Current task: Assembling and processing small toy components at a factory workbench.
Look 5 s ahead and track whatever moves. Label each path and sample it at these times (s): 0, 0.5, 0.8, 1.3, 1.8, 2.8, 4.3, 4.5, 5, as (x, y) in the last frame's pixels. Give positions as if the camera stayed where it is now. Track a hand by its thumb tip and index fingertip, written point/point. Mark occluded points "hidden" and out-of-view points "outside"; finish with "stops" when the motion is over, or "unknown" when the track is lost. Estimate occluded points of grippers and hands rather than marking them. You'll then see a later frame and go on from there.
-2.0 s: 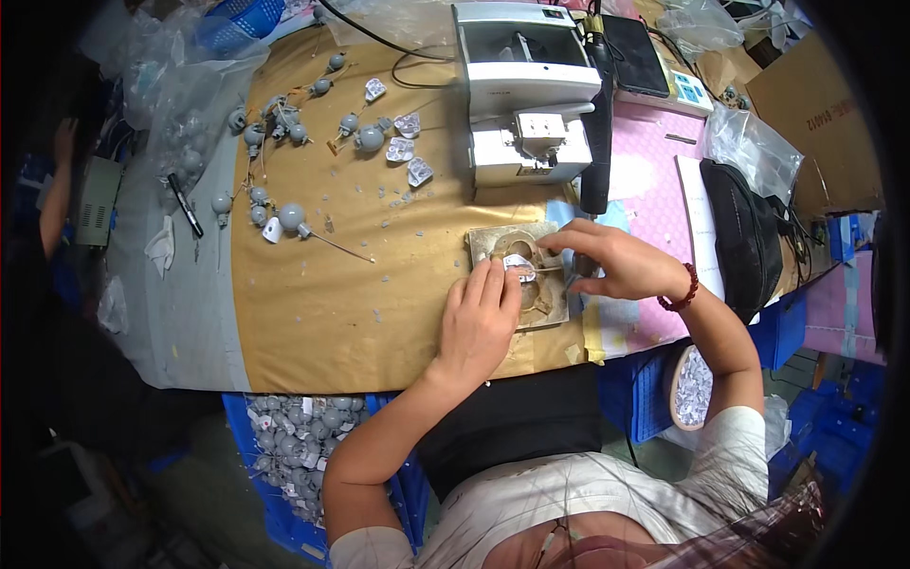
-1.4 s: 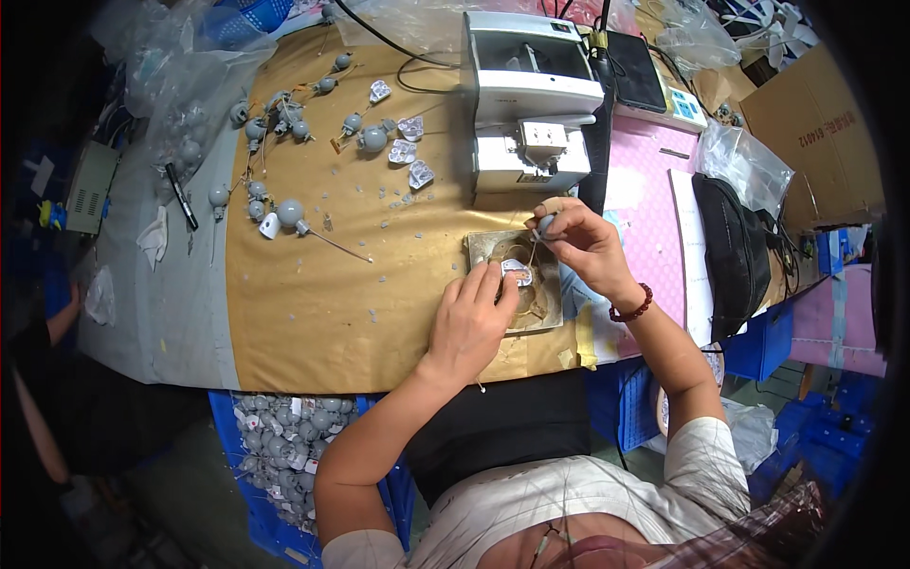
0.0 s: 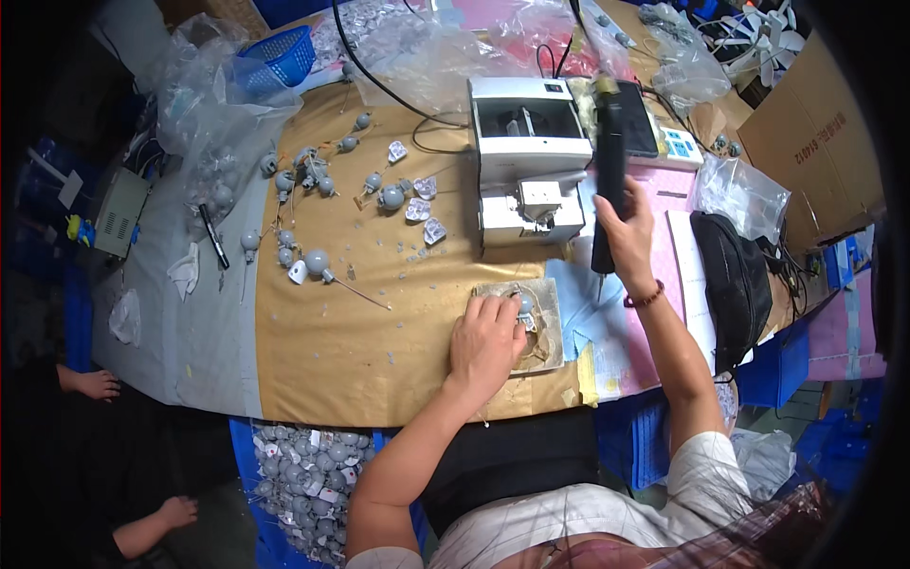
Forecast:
black electric screwdriver: (609, 182) (593, 99) (569, 168) (601, 225) (600, 224) (605, 287) (591, 188) stops
grey ball toy with cord: (523, 303) (522, 305) (522, 304) hidden hidden hidden (515, 303) (523, 308) (316, 444)
left hand: (517, 329)/(517, 304) (517, 330)/(515, 305) (516, 329)/(513, 306) (514, 329)/(513, 308) (513, 330)/(512, 309) (516, 330)/(512, 316) (513, 326)/(515, 306) (518, 327)/(516, 308) (312, 452)/(291, 436)
right hand: (595, 200)/(619, 171) (530, 133)/(549, 124) (516, 217)/(532, 170) (515, 296)/(524, 277) (516, 296)/(531, 246) (523, 318)/(530, 261) (523, 279)/(517, 274) (529, 273)/(522, 272) (542, 316)/(530, 266)

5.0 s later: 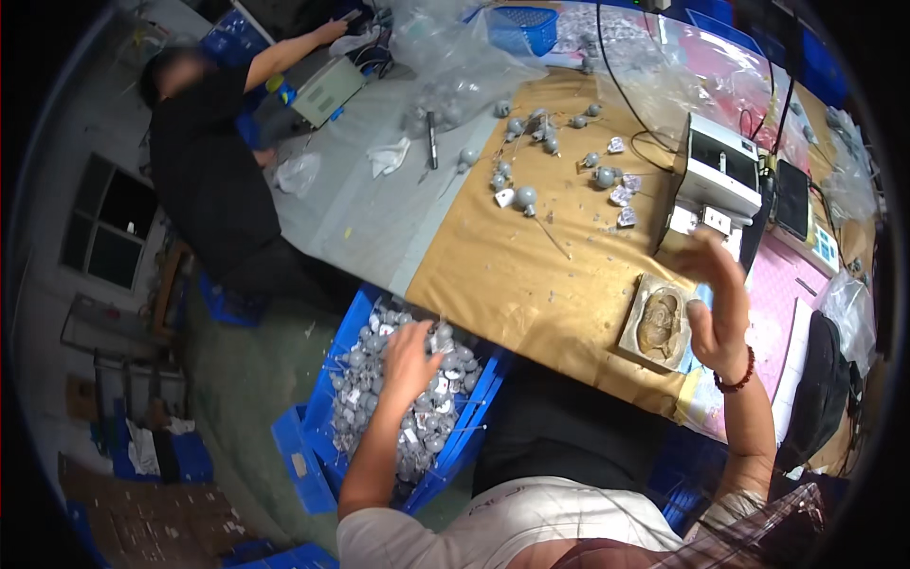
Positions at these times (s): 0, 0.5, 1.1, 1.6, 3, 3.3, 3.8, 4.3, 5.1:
grey ball toy with cord: (604, 178) (604, 178) (604, 178) (604, 178) (586, 181) (566, 200) (589, 354) (628, 384) (633, 340)
small white plastic shell: (503, 198) (504, 202) (515, 255) (654, 323) (647, 327) (650, 322) (657, 318) (666, 314) (662, 309)
left hand: (432, 343)/(424, 320) (505, 211)/(499, 192) (522, 268)/(526, 247) (652, 334)/(660, 316) (572, 173)/(578, 164) (530, 195)/(541, 183) (576, 323)/(593, 320) (636, 361)/(643, 365) (636, 347)/(644, 322)
right hand: (695, 294)/(703, 247) (775, 301)/(779, 284) (761, 274)/(763, 258) (757, 269)/(756, 256) (768, 269)/(771, 265) (667, 329)/(673, 322) (659, 333)/(667, 316) (659, 364)/(650, 348) (667, 342)/(660, 320)

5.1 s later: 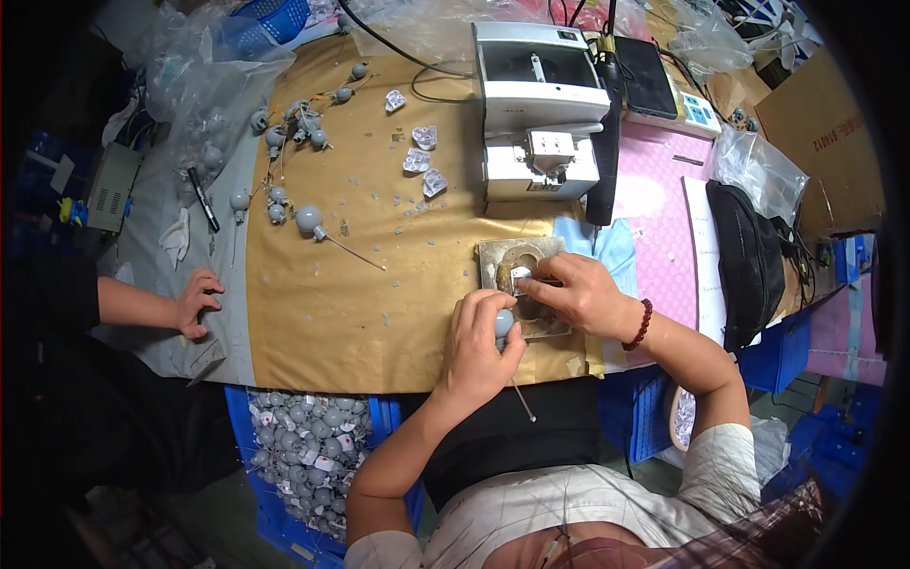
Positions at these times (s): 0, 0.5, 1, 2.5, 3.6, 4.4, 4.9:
black electric screwdriver: (606, 145) (606, 145) (606, 145) (606, 145) (606, 147) (584, 63) (625, 163)
grey ball toy with cord: (502, 323) (502, 301) (485, 283) (552, 262) (532, 263) stops
left hand: (510, 328)/(506, 299) (504, 309)/(506, 289) (499, 282)/(498, 267) (505, 306)/(517, 285) (522, 289)/(522, 266) (522, 291)/(518, 266) (521, 290)/(514, 269)
right hand: (545, 303)/(525, 285) (545, 301)/(526, 280) (548, 297)/(527, 285) (555, 276)/(547, 241) (598, 157)/(619, 129) (535, 84)/(557, 59) (529, 229)/(556, 171)

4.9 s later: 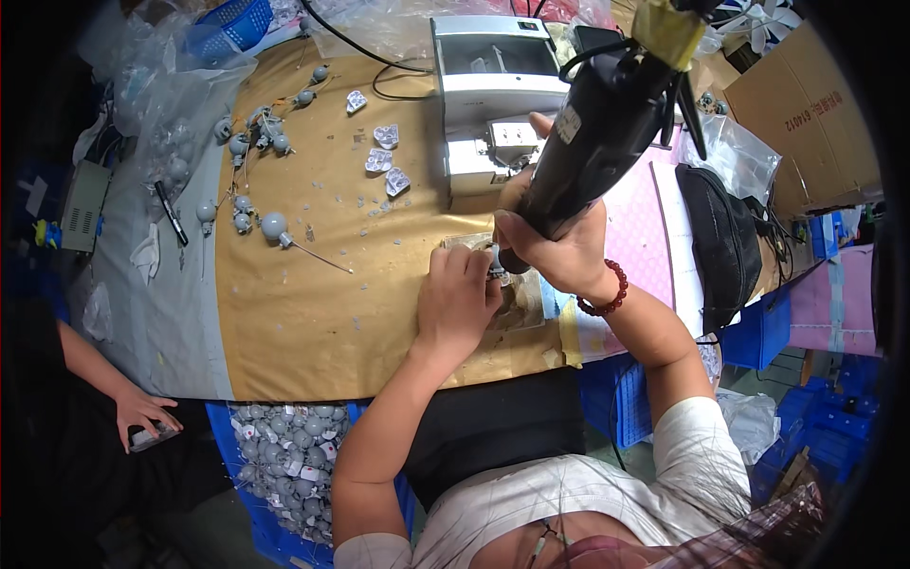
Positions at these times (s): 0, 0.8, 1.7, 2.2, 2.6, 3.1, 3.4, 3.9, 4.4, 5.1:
black electric screwdriver: (590, 149) (597, 183) (604, 236) (618, 151) (578, 131) (571, 135) stops
grey ball toy with cord: (495, 257) hidden hidden (497, 258) (500, 265) (498, 265) (498, 265) (292, 455) hidden hidden
small white plastic shell: (397, 181) (397, 181) (397, 181) (397, 181) (397, 181) (397, 181) (397, 181) (397, 181) (397, 181) (500, 278)
left hand: (491, 285)/(483, 264) (492, 285)/(486, 264) (489, 287)/(487, 264) (491, 284)/(485, 252) (491, 290)/(490, 262) (492, 289)/(487, 261) (489, 291)/(487, 264) (299, 462)/(287, 447) (379, 244)/(365, 220) (493, 299)/(499, 280)
right hand: (493, 221)/(518, 161) (494, 253)/(512, 199) (496, 275)/(512, 204) (542, 194)/(563, 146) (567, 201)/(583, 166) (500, 230)/(499, 230) (504, 223)/(497, 221) (562, 195)/(557, 179) (560, 188)/(558, 180) (600, 156)/(594, 152)

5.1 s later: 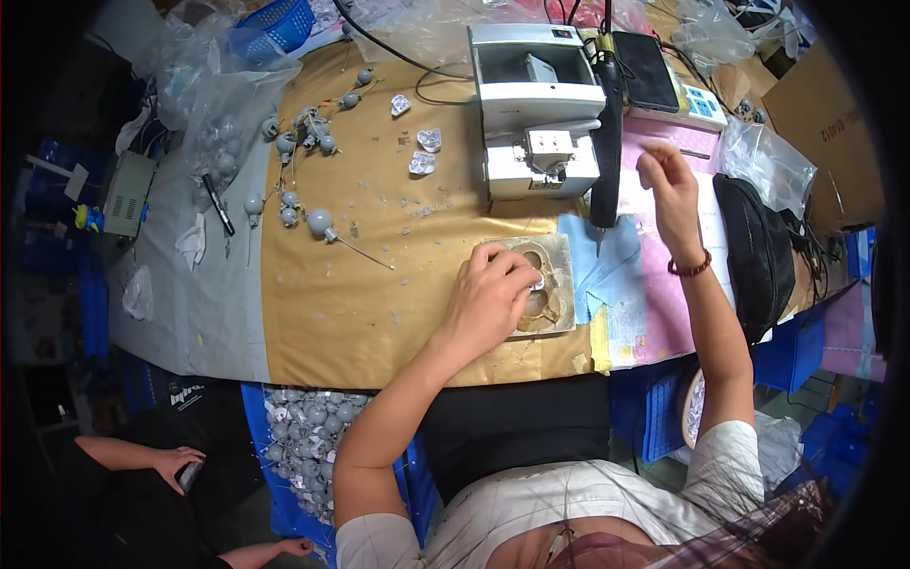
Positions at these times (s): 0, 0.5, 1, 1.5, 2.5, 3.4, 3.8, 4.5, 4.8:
grey ball toy with cord: (318, 222) (319, 223) (375, 307) (483, 326) (503, 302) (553, 255) (539, 261) (530, 259) (532, 268)
left hand: (528, 301)/(535, 283) (350, 225)/(320, 205) (404, 323)/(375, 267) (501, 344)/(487, 315) (514, 315)/(512, 287) (520, 313)/(529, 281) (520, 313)/(528, 282) (519, 306)/(527, 277) (522, 298)/(531, 256)
right hand: (637, 164)/(631, 161) (535, 291)/(536, 281) (532, 305)/(525, 256) (549, 307)/(533, 302) (545, 308)/(541, 293) (550, 267)/(551, 249) (544, 270)/(535, 252) (534, 273)/(546, 234) (539, 287)/(546, 260)

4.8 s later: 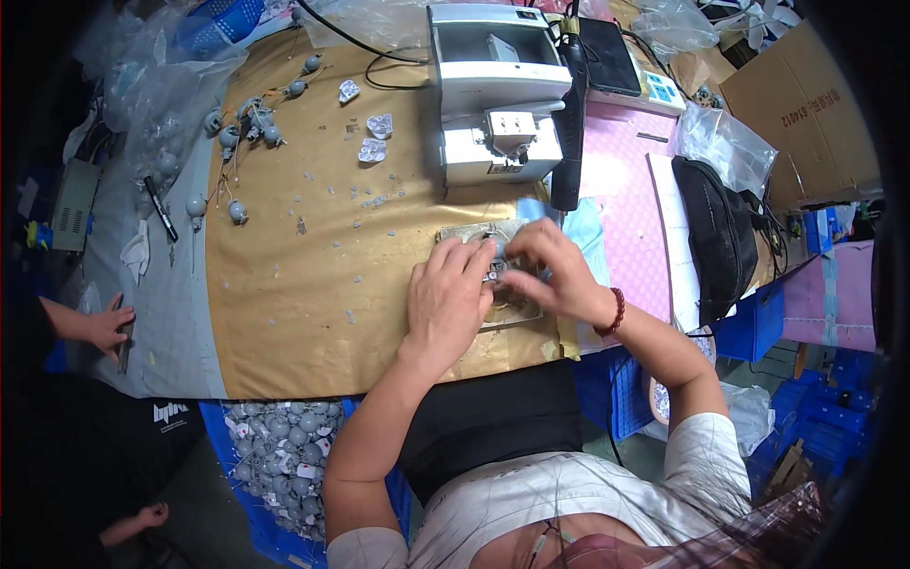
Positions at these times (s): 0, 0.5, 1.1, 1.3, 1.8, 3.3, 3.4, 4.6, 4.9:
black electric screwdriver: (570, 128) (570, 128) (568, 128) (686, 121) (532, 50) (598, 224) (598, 219) (575, 129) (575, 129)
left hand: (483, 288)/(490, 243) (483, 291)/(489, 245) (489, 277)/(489, 247) (489, 278)/(488, 249) (489, 276)/(490, 250) (493, 276)/(493, 248) (493, 275)/(493, 248) (486, 279)/(482, 253) (478, 284)/(469, 255)
right hand: (501, 275)/(506, 246) (505, 288)/(505, 276) (554, 131)/(574, 103) (601, 115)/(644, 76) (476, 65)/(493, 42) (496, 264)/(508, 205) (497, 263)/(511, 204) (495, 224)/(496, 226) (498, 226)/(494, 215)

